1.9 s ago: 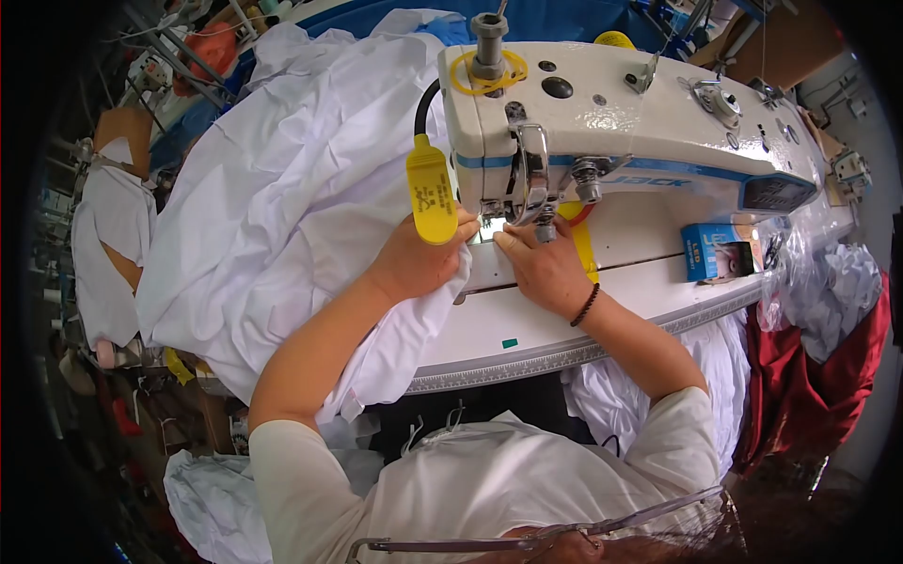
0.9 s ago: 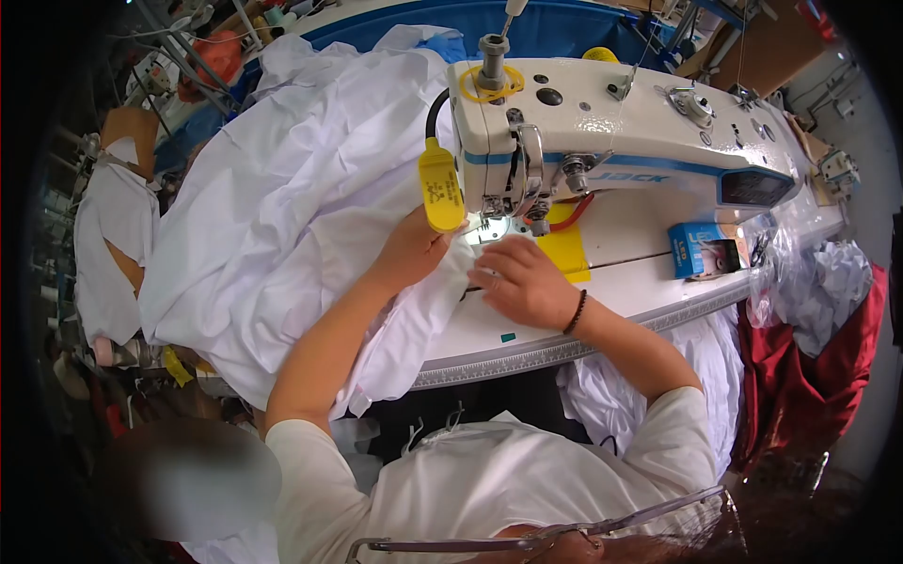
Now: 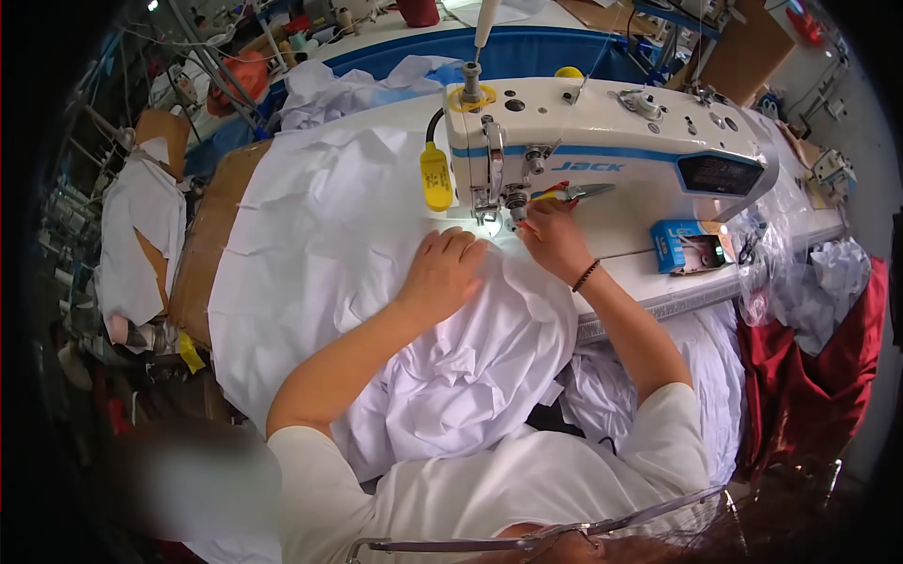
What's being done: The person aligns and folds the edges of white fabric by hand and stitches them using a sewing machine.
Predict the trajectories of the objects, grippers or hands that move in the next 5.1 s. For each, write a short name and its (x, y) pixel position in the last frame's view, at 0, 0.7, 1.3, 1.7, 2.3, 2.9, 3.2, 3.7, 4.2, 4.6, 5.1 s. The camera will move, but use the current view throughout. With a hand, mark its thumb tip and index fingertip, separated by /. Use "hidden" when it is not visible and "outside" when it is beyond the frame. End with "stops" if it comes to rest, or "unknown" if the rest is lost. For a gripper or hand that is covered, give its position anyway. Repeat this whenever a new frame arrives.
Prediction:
white fabric garment: (374, 289) (367, 283) (374, 294) (374, 293) (374, 285) (373, 280) (372, 276) (371, 266) stops
left hand: (475, 286)/(481, 255) (448, 259)/(454, 253) (469, 311)/(471, 274) (407, 314)/(431, 269) (480, 274)/(489, 256) (471, 272)/(484, 241) (469, 273)/(481, 241) (467, 274)/(481, 239) (467, 274)/(481, 238) (466, 271)/(483, 240) (467, 272)/(486, 246)
right hand: (518, 231)/(523, 226) (508, 230)/(508, 210) (541, 346)/(550, 312) (584, 321)/(578, 309) (521, 268)/(508, 249) (509, 264)/(496, 241) (504, 268)/(490, 245) (503, 268)/(491, 243) (504, 267)/(491, 243) (510, 254)/(513, 240) (511, 265)/(493, 243)

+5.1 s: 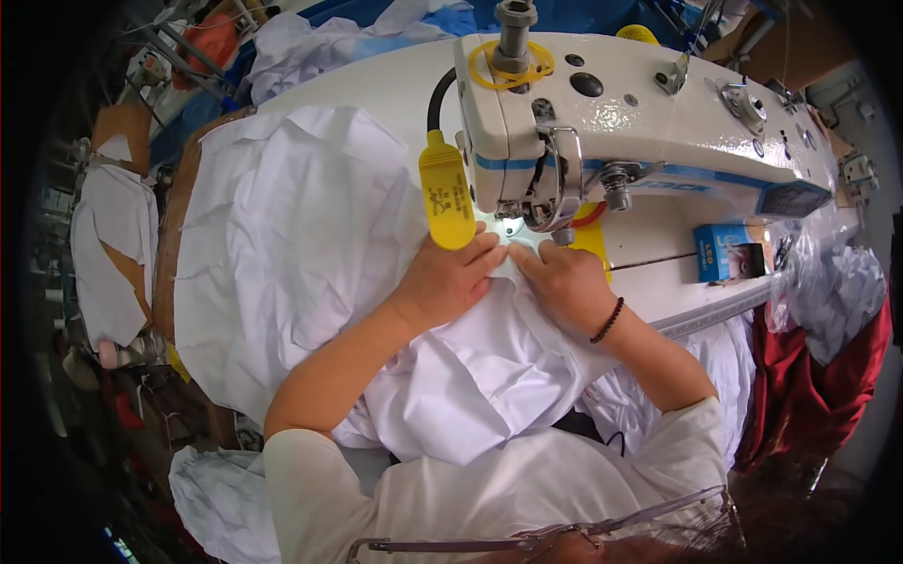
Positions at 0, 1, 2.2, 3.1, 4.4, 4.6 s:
white fabric garment: (360, 279) (358, 267) (352, 285) (304, 250) stops
left hand: (481, 281)/(505, 253) (475, 251)/(496, 229) (440, 376)/(443, 319) (468, 264)/(481, 241) (477, 268)/(493, 244) (474, 261)/(490, 243)
right hand: (535, 275)/(515, 248) (523, 257)/(517, 235) (528, 240)/(522, 226) (444, 327)/(425, 302) (529, 264)/(506, 242) (530, 262)/(506, 240)

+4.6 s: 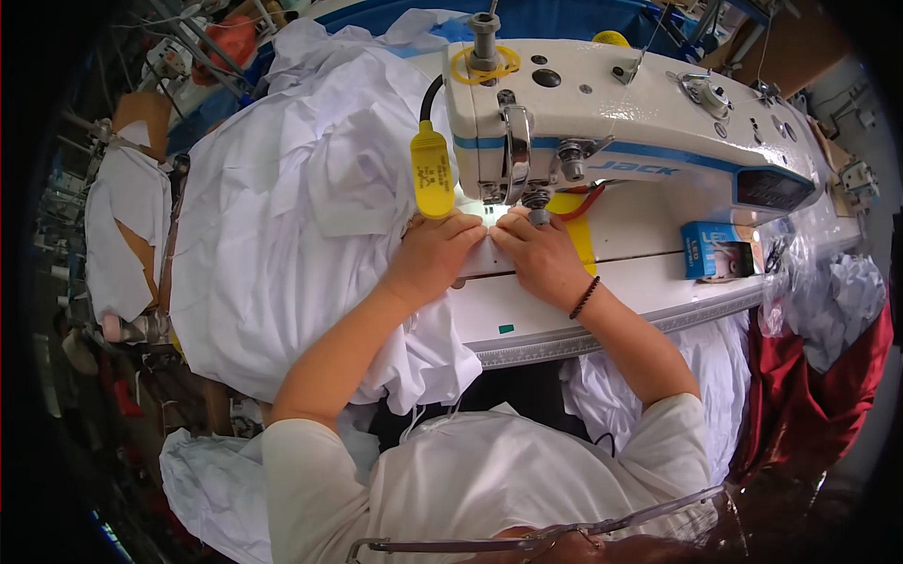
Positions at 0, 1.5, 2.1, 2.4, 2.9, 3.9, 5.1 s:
white fabric garment: (310, 230) (309, 225) (331, 246) (334, 240) (337, 232) (331, 255) (346, 319)
left hand: (465, 249)/(480, 233) (459, 226)/(473, 206) (484, 292)/(485, 240) (475, 298)/(489, 235) (476, 296)/(490, 237) (482, 273)/(487, 230) (330, 276)/(327, 235)
right hand: (517, 252)/(496, 230) (517, 244)/(501, 226) (520, 217)/(518, 204) (509, 210)/(522, 200) (507, 217)/(512, 208) (500, 204)/(521, 203) (519, 423)/(508, 416)

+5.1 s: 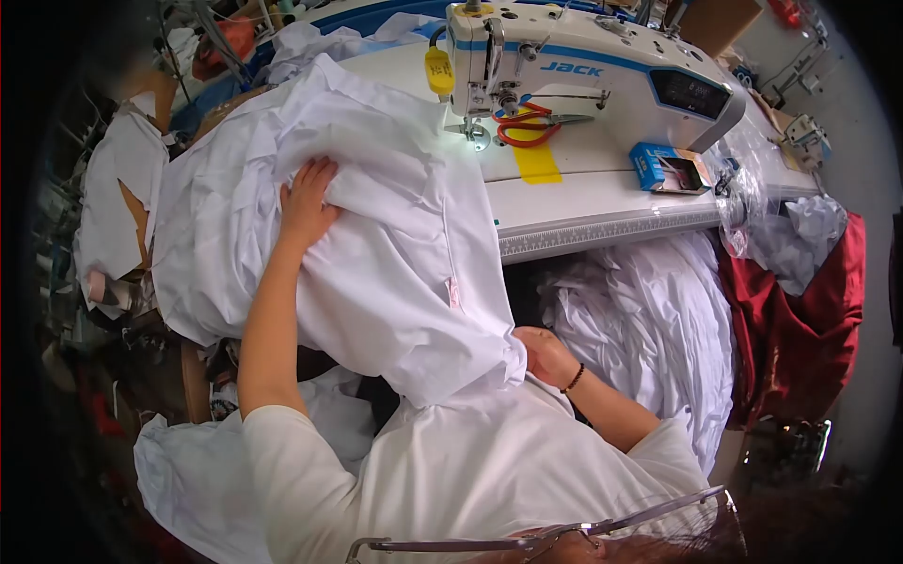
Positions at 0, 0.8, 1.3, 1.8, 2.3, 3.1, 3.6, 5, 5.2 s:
white fabric garment: (346, 233) (337, 217) (340, 189) (341, 179) (339, 165) (346, 169) (334, 206) (336, 168) (337, 159)
left hand: (329, 206)/(332, 165) (476, 208)/(466, 179) (475, 214)/(478, 174) (470, 209)/(469, 166) (458, 157)/(447, 120) (433, 158)/(430, 127) (444, 301)/(449, 289) (440, 188)/(428, 143) (439, 173)/(423, 132)
right hand: (513, 334)/(502, 331) (514, 352)/(503, 339) (509, 342)/(498, 326) (503, 307)/(493, 290) (497, 248)/(487, 232) (508, 301)/(507, 280) (498, 290)/(499, 304) (509, 306)/(501, 289) (507, 287)/(498, 268)

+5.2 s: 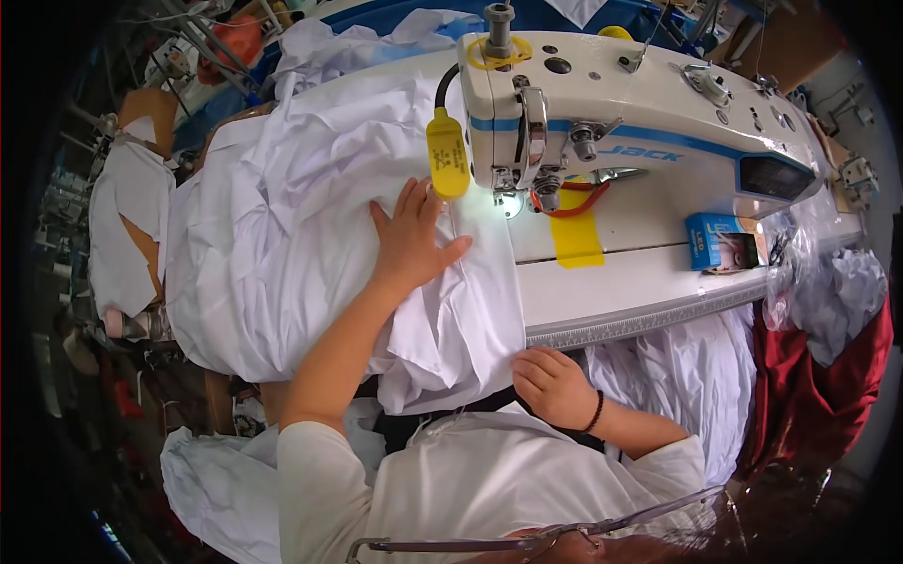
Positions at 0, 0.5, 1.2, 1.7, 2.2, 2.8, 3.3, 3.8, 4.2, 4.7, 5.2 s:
white fabric garment: (336, 237) (329, 216) (325, 194) (320, 218) (320, 209) (318, 206) (313, 214) (317, 233) (331, 243) (321, 254) (297, 247)
left hand: (460, 242)/(440, 189) (449, 179)/(434, 142) (437, 126)/(427, 94) (470, 275)/(491, 246) (467, 241)/(489, 221) (463, 225)/(487, 207) (463, 224)/(486, 209) (461, 258)/(475, 223) (474, 299)/(478, 264) (396, 268)/(409, 231) (464, 267)/(437, 227)
right hand: (524, 393)/(517, 375) (516, 325)/(509, 311) (512, 259)/(502, 243) (521, 262)/(509, 243) (521, 240)/(506, 223) (523, 236)/(508, 215) (521, 236)/(509, 217) (492, 336)/(469, 326) (551, 357)/(538, 339) (525, 311)/(520, 301) (488, 235)/(487, 228)

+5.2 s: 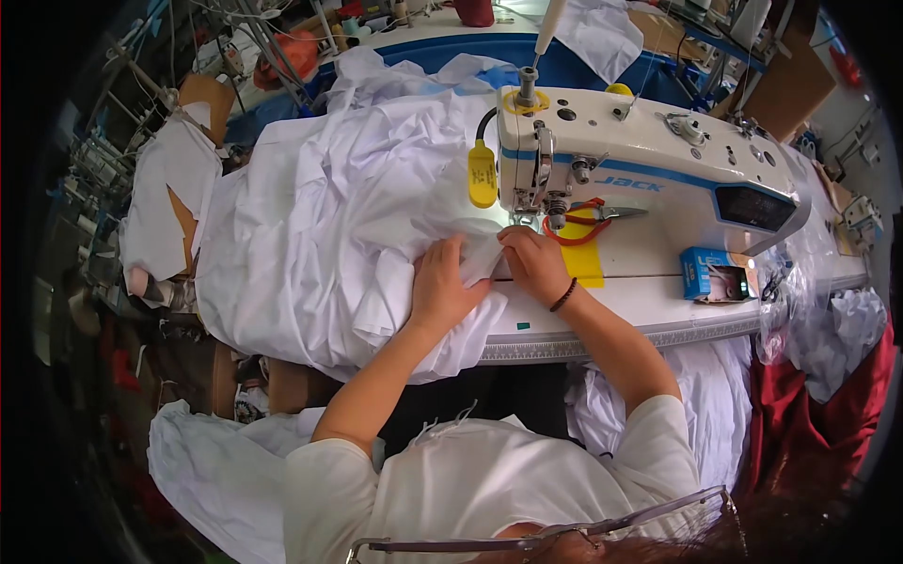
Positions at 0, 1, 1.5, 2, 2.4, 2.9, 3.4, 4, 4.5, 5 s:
white fabric garment: (346, 237) (350, 228) (351, 229) (355, 225) stops
left hand: (483, 276)/(465, 238) (488, 245)/(482, 233) (489, 239)/(484, 225) (472, 275)/(464, 262) (491, 242)/(487, 223) (494, 238)/(483, 225) (488, 232)/(477, 223) (488, 231)/(490, 220) (496, 235)/(492, 220) (496, 239)/(496, 221)
right hand: (506, 249)/(506, 243) (503, 263)/(498, 250) (508, 251)/(506, 244) (510, 251)/(509, 238) (508, 252)/(509, 237) (510, 247)/(512, 238) (507, 250)/(503, 234) (506, 258)/(503, 250) (506, 233)/(508, 222) (506, 227)/(505, 224)

